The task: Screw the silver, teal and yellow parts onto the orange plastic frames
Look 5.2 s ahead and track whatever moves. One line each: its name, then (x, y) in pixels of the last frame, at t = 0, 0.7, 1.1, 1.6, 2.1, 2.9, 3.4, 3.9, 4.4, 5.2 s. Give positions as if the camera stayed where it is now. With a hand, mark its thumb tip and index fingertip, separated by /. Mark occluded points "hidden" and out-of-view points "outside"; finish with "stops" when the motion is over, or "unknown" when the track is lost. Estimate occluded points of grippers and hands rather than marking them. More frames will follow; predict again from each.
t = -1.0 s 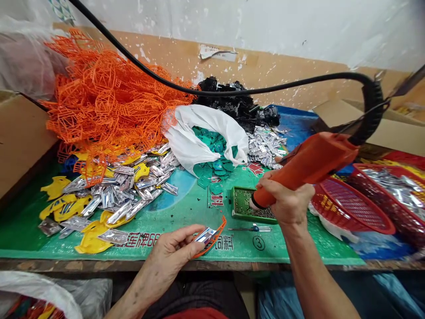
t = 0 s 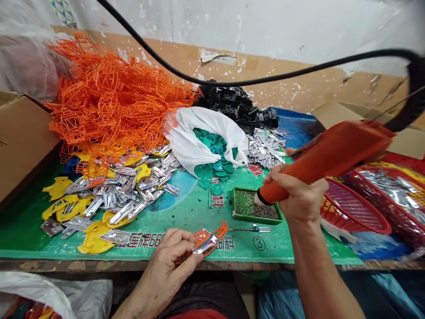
orange electric screwdriver: (322, 159) (288, 193) (282, 203) (269, 200) (271, 196) (272, 187) (247, 195) (278, 121) stops
orange plastic frame with silver and teal parts: (207, 241) (205, 239) (208, 234) (206, 233) (206, 235) (205, 239) (214, 238) (183, 230) (172, 224) (119, 302)
yellow plastic hood piece: (116, 219) (116, 219) (116, 219) (116, 219) (116, 219) (116, 219) (116, 219) (116, 219) (116, 219) (107, 221)
left hand: (200, 252)/(205, 260) (200, 256)/(211, 235) (204, 235)/(210, 241) (203, 234)/(206, 242) (205, 235)/(207, 239) (206, 238)/(211, 236) (208, 242)/(210, 241) (171, 238)/(173, 240) (153, 238)/(150, 215) (111, 277)/(129, 265)
right hand: (271, 171)/(281, 168) (271, 195)/(283, 166) (265, 208)/(277, 158) (238, 214)/(251, 165) (229, 213)/(245, 167) (213, 211)/(224, 176) (235, 194)/(244, 157) (223, 194)/(271, 155) (177, 234)/(183, 210) (131, 225)/(126, 230)

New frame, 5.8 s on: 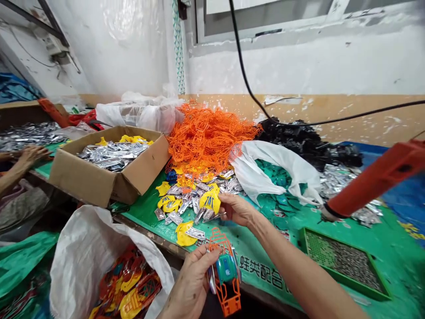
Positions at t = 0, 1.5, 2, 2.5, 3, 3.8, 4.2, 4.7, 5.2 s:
orange plastic frame with silver and teal parts: (225, 271) (255, 254) (262, 256) (254, 258) (256, 261) outside outside outside outside
yellow plastic hood piece: (211, 200) (293, 262) (302, 274) (297, 275) (296, 274) (274, 282) (278, 290) outside outside
left hand: (222, 248)/(227, 245) (252, 273)/(261, 252) (275, 298)/(291, 266) (278, 298)/(286, 268) (287, 302)/(290, 272) (262, 262)/(260, 290) (266, 267)/(263, 295) (274, 289)/outside outside
right hand: (215, 196)/(211, 199) (286, 293)/(277, 236) (311, 318)/(292, 248) (304, 317)/(287, 250) (298, 314)/(289, 249) (268, 276)/(257, 271) (273, 283)/(261, 278) (283, 316)/(266, 300) outside

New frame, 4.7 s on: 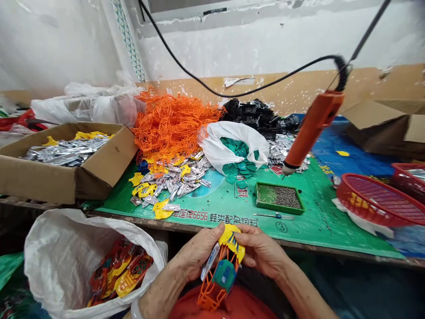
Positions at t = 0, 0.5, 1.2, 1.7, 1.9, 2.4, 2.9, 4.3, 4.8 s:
orange electric screwdriver: (312, 128) (312, 128) (312, 128) (312, 128) (312, 128) (312, 128) hidden (294, 144) (293, 143)
orange plastic frame with silver and teal parts: (220, 275) (224, 303) (235, 254) (241, 236) (237, 235) (227, 232) (230, 225) stops
yellow plastic hood piece: (232, 240) (240, 261) (243, 225) (246, 210) (240, 208) (231, 207) (234, 202) stops
left hand: (226, 222)/(232, 246) (240, 254)/(241, 276) (243, 226)/(251, 230) (248, 206)/(254, 214) (245, 209)/(248, 213) (235, 208)/(236, 211) (237, 203)/(237, 209) (240, 204)/(241, 209) (239, 205)/(240, 211)
right hand: (233, 236)/(226, 234) (240, 261)/(229, 249) (244, 228)/(240, 222) (244, 211)/(245, 207) (241, 212)/(239, 205) (231, 211)/(228, 206) unknown

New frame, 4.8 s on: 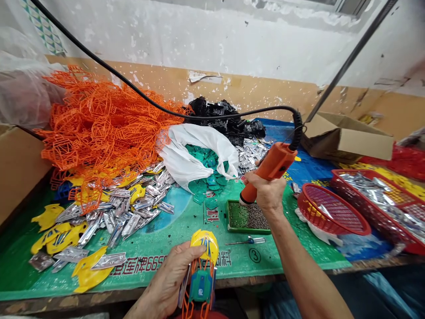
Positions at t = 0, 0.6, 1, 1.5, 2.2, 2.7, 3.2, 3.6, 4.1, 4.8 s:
orange electric screwdriver: (269, 171) (275, 171) (271, 172) (269, 173) (278, 188) hidden (251, 200) (251, 213) hidden (281, 175)
right hand: (246, 174)/(253, 170) (250, 171)/(256, 167) (248, 173)/(254, 174) (246, 175)/(252, 173) (261, 187)/(268, 164) (234, 208)/(241, 184) (228, 208)/(234, 186) (222, 218)/(230, 193) (249, 201)/(257, 173) (255, 177)/(259, 178)

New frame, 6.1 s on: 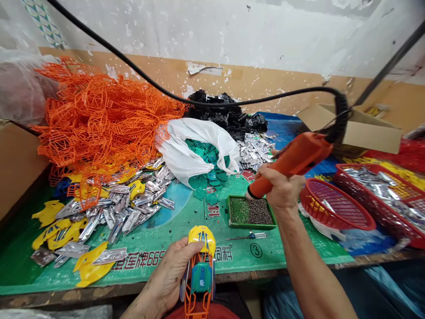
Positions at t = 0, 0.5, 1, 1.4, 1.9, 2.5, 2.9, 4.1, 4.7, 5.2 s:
orange electric screwdriver: (281, 183) (278, 203) (271, 201) (266, 208) (266, 211) (293, 166) (285, 171) (291, 167) (272, 196) (256, 194)
orange plastic frame with silver and teal parts: (200, 279) (202, 277) (201, 275) (201, 275) (199, 274) (201, 276) (201, 277) (203, 271) (204, 271) (202, 276)
left hand: (208, 242)/(207, 247) (206, 239)/(206, 244) (206, 237)/(205, 243) (205, 237)/(205, 242) (203, 236)/(203, 243) (206, 238)/(207, 245) (206, 239)/(207, 247) (200, 237)/(204, 247) (198, 233)/(201, 238) (201, 234)/(201, 243)

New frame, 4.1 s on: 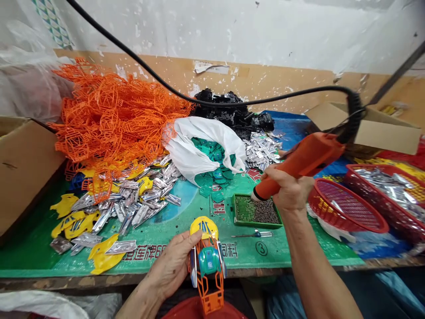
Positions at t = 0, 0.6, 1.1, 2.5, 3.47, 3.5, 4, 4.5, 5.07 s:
orange electric screwdriver: (299, 165) (283, 188) (267, 187) (258, 205) (306, 122) stops
orange plastic frame with silver and teal parts: (209, 265) (209, 265) (207, 270) (206, 270) (192, 261) (192, 261) (185, 263) (181, 242) (155, 273)
yellow plastic hood piece: (204, 229) (206, 229) (209, 232) (204, 234) (193, 227) (193, 227) (209, 235) (206, 237) (183, 249)
left hand: (206, 233)/(209, 242) (204, 228)/(206, 233) (206, 230)/(207, 239) (203, 231)/(205, 246) (184, 226)/(192, 226) (184, 226)/(191, 226) (166, 237)/(188, 228) (167, 260)/(181, 257) (142, 258)/(150, 252)
right hand: (268, 167)/(273, 165) (252, 200)/(259, 175) (236, 202)/(244, 174) (220, 215)/(231, 183) (252, 184)/(286, 157) (249, 192)/(280, 165) (211, 242)/(213, 230) (213, 234)/(208, 239) (190, 241)/(199, 244)

